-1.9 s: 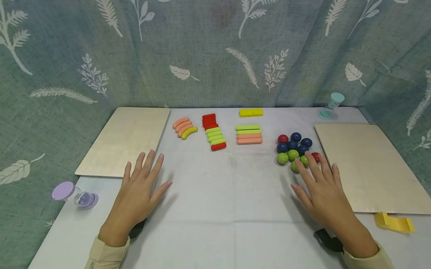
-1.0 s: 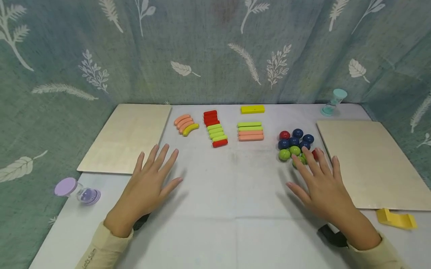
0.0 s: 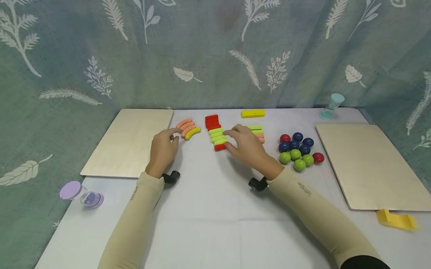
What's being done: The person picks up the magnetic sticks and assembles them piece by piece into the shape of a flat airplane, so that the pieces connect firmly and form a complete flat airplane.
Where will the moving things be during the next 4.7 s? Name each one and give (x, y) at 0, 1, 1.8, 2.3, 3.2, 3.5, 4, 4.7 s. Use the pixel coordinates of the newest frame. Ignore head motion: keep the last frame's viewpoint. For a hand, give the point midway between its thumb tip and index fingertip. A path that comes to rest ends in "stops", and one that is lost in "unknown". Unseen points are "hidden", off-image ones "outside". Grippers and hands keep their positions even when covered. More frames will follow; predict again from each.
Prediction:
pink curved magnetic stick: (188, 129) (184, 132) (184, 142) (204, 160) (221, 163) (224, 163) (222, 164) (220, 161)
yellow curved magnetic stick: (192, 132) (190, 133) (209, 166) (242, 162) (243, 161) (242, 162) (243, 162) (237, 168)
left hand: (174, 134) (173, 137) (172, 147) (191, 164) (213, 164) (214, 165) (213, 164) (211, 162)
right hand: (217, 139) (188, 132) (209, 167) (240, 166) (242, 168) (239, 169) (241, 166) (235, 167)

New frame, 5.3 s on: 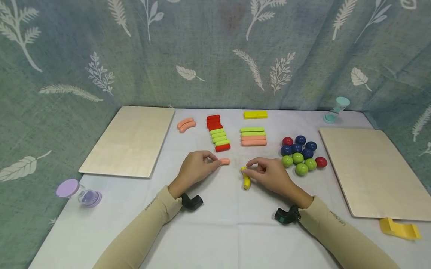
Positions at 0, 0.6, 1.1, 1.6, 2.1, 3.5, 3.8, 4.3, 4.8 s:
pink curved magnetic stick: (222, 162) (222, 166) (225, 170) (222, 178) (219, 187) (212, 181) (210, 181) (209, 182) (205, 180)
yellow curved magnetic stick: (246, 179) (245, 174) (244, 170) (240, 173) (236, 175) (224, 162) (220, 161) (217, 161) (211, 158)
left hand: (212, 163) (213, 167) (216, 170) (218, 171) (221, 174) (210, 163) (208, 162) (209, 162) (204, 159)
right hand: (238, 169) (235, 172) (236, 168) (233, 172) (232, 173) (238, 162) (227, 153) (220, 148) (221, 152)

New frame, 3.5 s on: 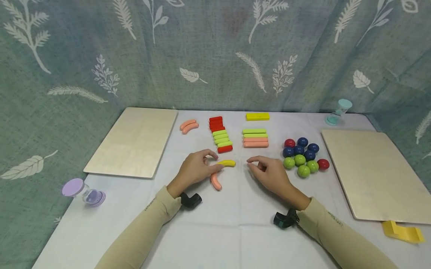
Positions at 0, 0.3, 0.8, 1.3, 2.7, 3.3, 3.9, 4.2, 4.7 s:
yellow curved magnetic stick: (226, 163) (222, 162) (220, 162) (214, 159) (214, 159) (214, 159) (214, 159) (214, 160) (215, 164)
short red magnetic stick: (225, 149) (225, 149) (226, 149) (228, 152) (232, 166) (228, 160) stops
right hand: (240, 163) (229, 154) (222, 149) (224, 153) (227, 159) (222, 165) (225, 163) (225, 162) (221, 164)

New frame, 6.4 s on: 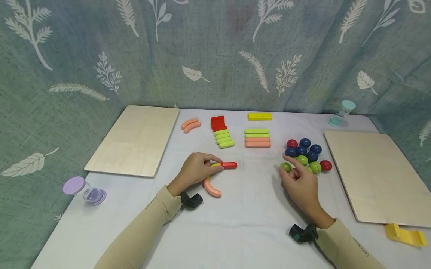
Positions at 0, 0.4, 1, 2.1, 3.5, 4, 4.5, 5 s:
pink curved magnetic stick: (210, 190) (211, 190) (211, 190) (205, 187) hidden hidden (195, 160) (195, 160)
yellow curved magnetic stick: (215, 165) (215, 165) (215, 165) (213, 163) (217, 161) (213, 156) stops
green magnetic ball: (286, 167) (280, 171) (251, 169) (240, 168) (230, 181) (228, 180) (226, 182) (226, 182)
left hand: (214, 166) (214, 166) (214, 166) (212, 165) (211, 163) (210, 167) (213, 176) (220, 183)
right hand: (274, 162) (268, 168) (241, 166) (232, 168) (225, 182) (223, 182) (231, 171) (252, 146)

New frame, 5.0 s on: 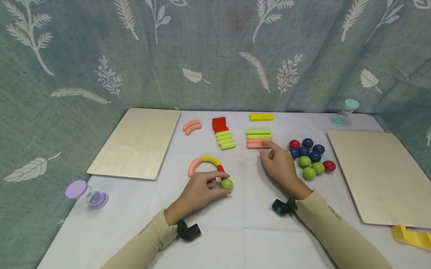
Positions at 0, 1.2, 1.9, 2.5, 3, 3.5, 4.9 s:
short lime green magnetic stick: (228, 146) (229, 148) (243, 178) (240, 182) stops
right hand: (253, 147) (227, 150) (241, 176) (239, 181) (242, 179) (268, 177) (297, 174)

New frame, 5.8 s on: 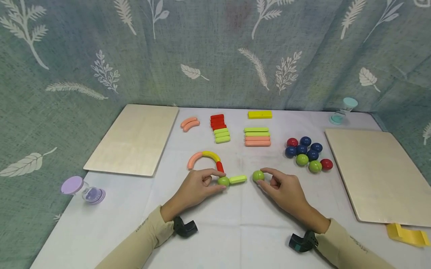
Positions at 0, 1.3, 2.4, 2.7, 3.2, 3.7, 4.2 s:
pink curved magnetic stick: (191, 124) (191, 124) (188, 130) (196, 129) (250, 150) (270, 181) (268, 183)
left hand: (217, 182) (217, 183) (216, 184) (215, 184) (217, 183) (230, 174) (248, 175)
right hand: (252, 177) (226, 146) (183, 132) (193, 133) (244, 156) (265, 187) (264, 188)

